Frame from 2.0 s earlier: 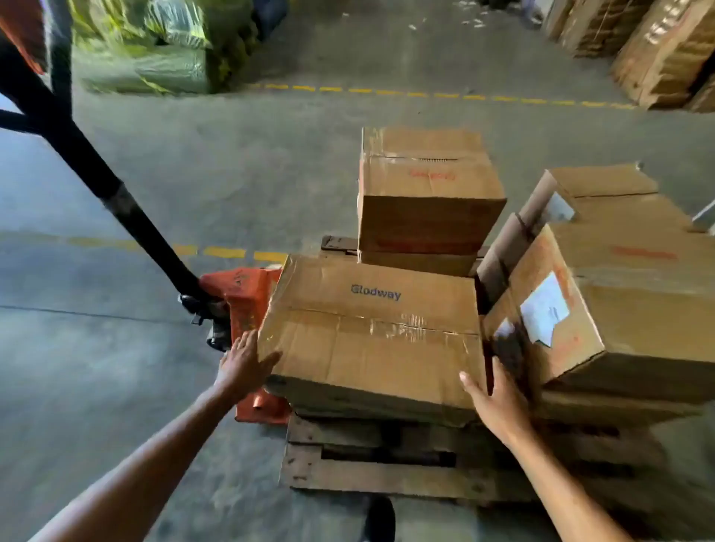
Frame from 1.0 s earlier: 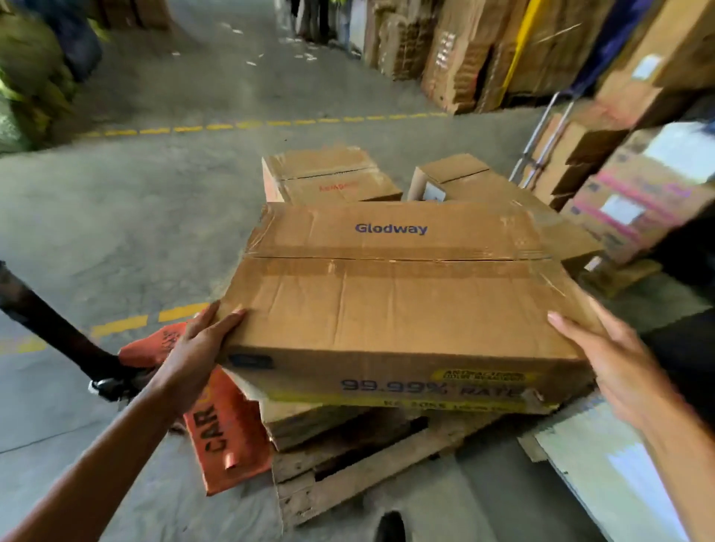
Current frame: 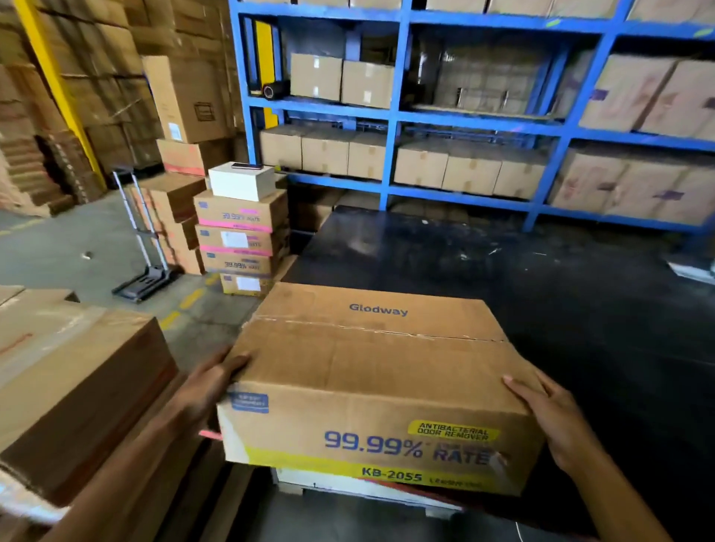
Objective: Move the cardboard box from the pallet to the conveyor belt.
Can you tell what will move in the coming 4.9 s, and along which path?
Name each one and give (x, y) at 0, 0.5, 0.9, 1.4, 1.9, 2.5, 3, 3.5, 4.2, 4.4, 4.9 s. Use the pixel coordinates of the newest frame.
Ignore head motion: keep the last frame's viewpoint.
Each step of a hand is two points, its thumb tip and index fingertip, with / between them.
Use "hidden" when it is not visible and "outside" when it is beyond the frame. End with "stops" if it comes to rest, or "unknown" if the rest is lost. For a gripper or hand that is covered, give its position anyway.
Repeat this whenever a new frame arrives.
wide cardboard box with yellow stripe (KB-2055): (378, 386) (383, 287) (390, 266) (392, 259) (386, 283) stops
wide cardboard box with green stripe (KB-2040): outside outside outside outside outside outside outside hidden (560, 523) (510, 356) (410, 191)
left hand: (251, 352)/(257, 347) (304, 255)/(304, 257) (320, 233)/(319, 238) (292, 265)/(295, 268) outside outside outside unknown
right hand: (501, 373)/(510, 359) (460, 279)/(471, 277) (460, 260)/(470, 259) (433, 259)/(444, 249) (164, 419)/(168, 400) outside outside outside outside outside (532, 180)/(540, 175)

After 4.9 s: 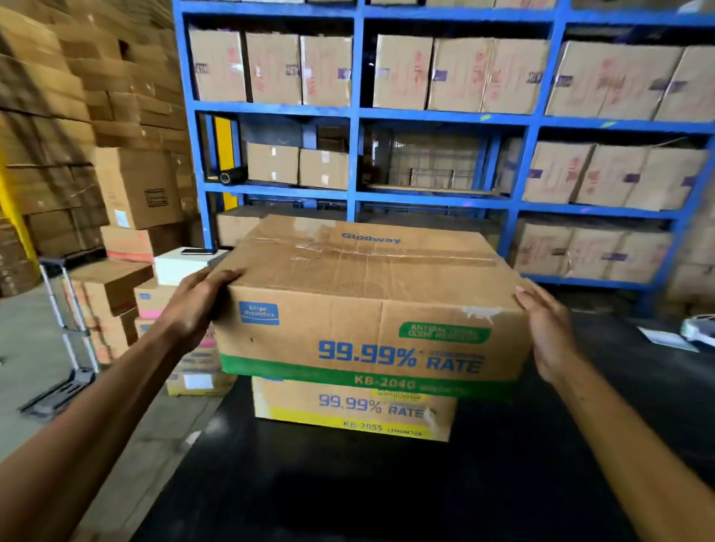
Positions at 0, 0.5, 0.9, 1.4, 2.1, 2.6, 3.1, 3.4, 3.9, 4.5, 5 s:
wide cardboard box with green stripe (KB-2040): (371, 304) (365, 299) (362, 308) (365, 312) (364, 310) (364, 343) stops
left hand: (239, 270)/(246, 271) (268, 271)/(272, 271) (267, 278)/(268, 278) (247, 312)/(265, 320) (247, 320)/(262, 331) (146, 440)/(169, 454) unknown
right hand: (512, 285)/(518, 275) (466, 281)/(478, 275) (462, 292)/(471, 286) (476, 319)/(461, 329) (473, 315)/(464, 334) (354, 425)/(361, 424) outside outside outside outside unknown

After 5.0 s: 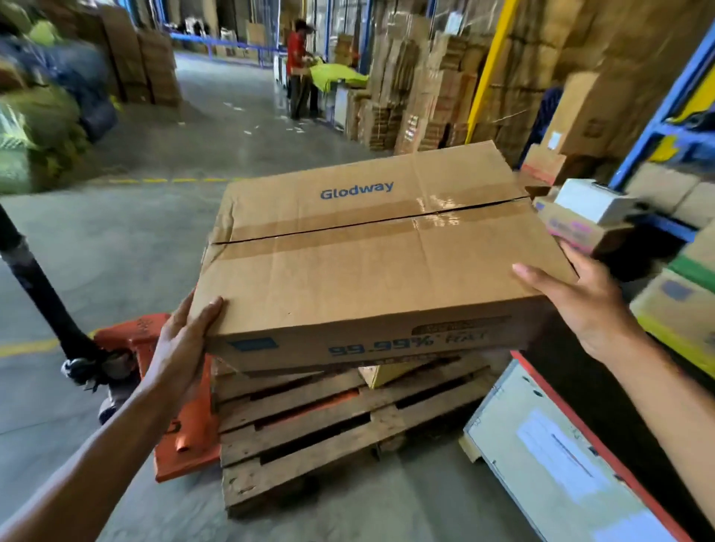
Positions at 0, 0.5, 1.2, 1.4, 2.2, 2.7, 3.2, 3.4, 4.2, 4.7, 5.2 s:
wide cardboard box with brown stripe (KB-2099): (374, 259) outside outside outside outside outside outside outside outside stops
left hand: (220, 301)/(221, 285) (543, 190)/(517, 176) outside outside outside outside outside outside (472, 267)/(475, 271) (395, 249)/(390, 252) (401, 250)/(396, 246)
right hand: (515, 267)/(523, 243) outside outside outside outside outside outside outside (560, 288)/(563, 286) (476, 245)/(477, 246) (471, 238)/(480, 244)

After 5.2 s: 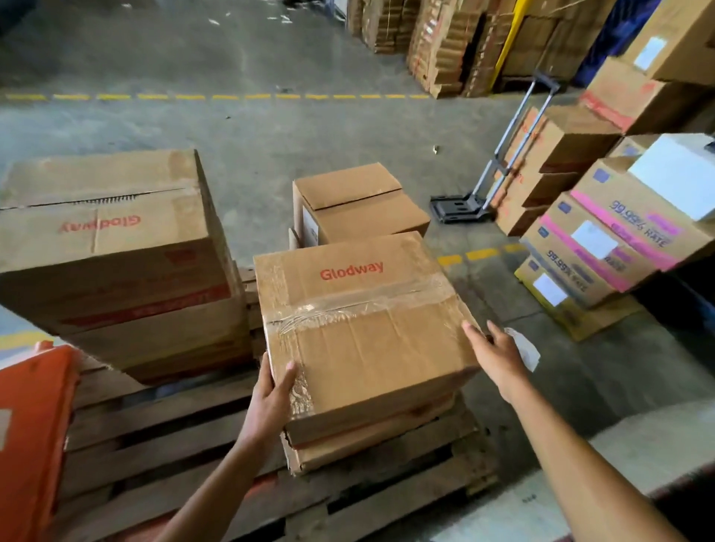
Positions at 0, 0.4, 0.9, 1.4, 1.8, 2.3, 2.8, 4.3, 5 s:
red-striped lubrication cleaner box: (363, 333) (346, 341) outside hidden hidden hidden hidden hidden hidden
left hand: (295, 362)/(291, 343) (239, 364)/(245, 346) outside unknown
right hand: (466, 319)/(486, 319) (448, 342)/(467, 326) unknown

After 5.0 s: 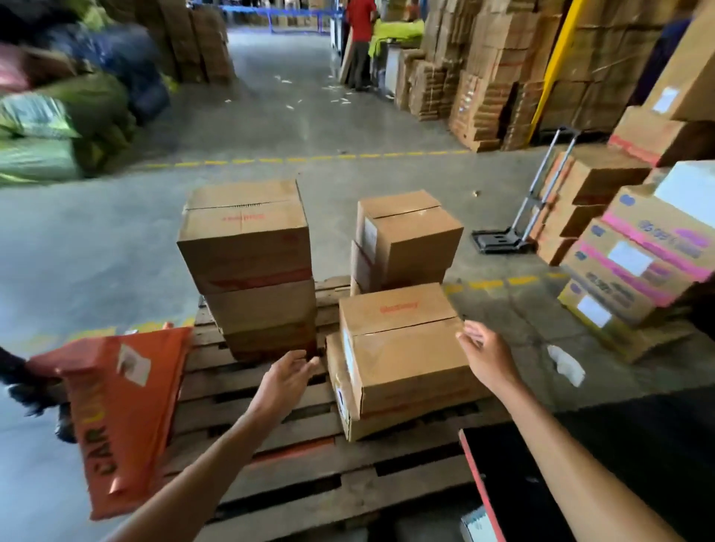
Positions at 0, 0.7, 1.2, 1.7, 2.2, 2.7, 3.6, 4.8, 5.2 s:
red-striped lubrication cleaner box: (408, 346) (404, 328) (393, 294) (425, 242) hidden hidden hidden hidden hidden
left hand: (318, 361)/(309, 355) (369, 348)/(363, 351) (337, 291)/(328, 286) (292, 215)/(292, 191) unknown
right hand: (457, 334)/(462, 324) (453, 325)/(466, 336) (449, 279)/(459, 268) (605, 247)/(643, 211) unknown

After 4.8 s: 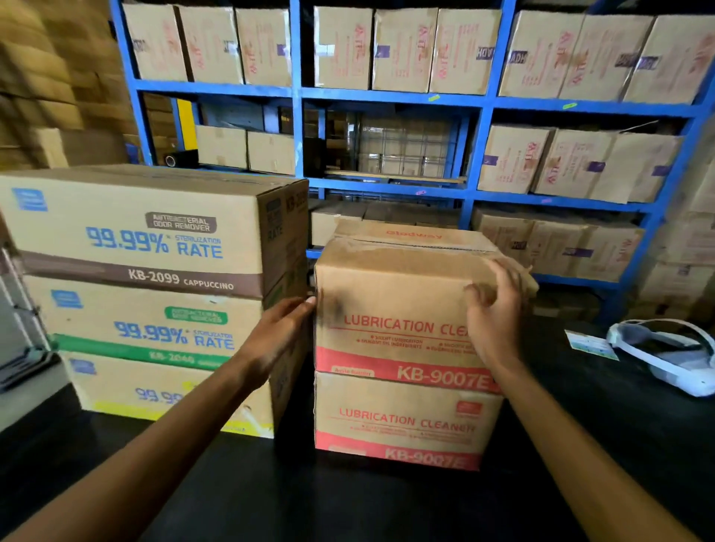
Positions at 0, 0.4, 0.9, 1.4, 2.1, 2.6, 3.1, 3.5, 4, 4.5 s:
red-striped lubrication cleaner box: (413, 307) (396, 318) stops
left hand: (314, 299)/(320, 298) outside unknown
right hand: (466, 283)/(486, 255) (88, 428)/(105, 391) outside outside outside outside unknown

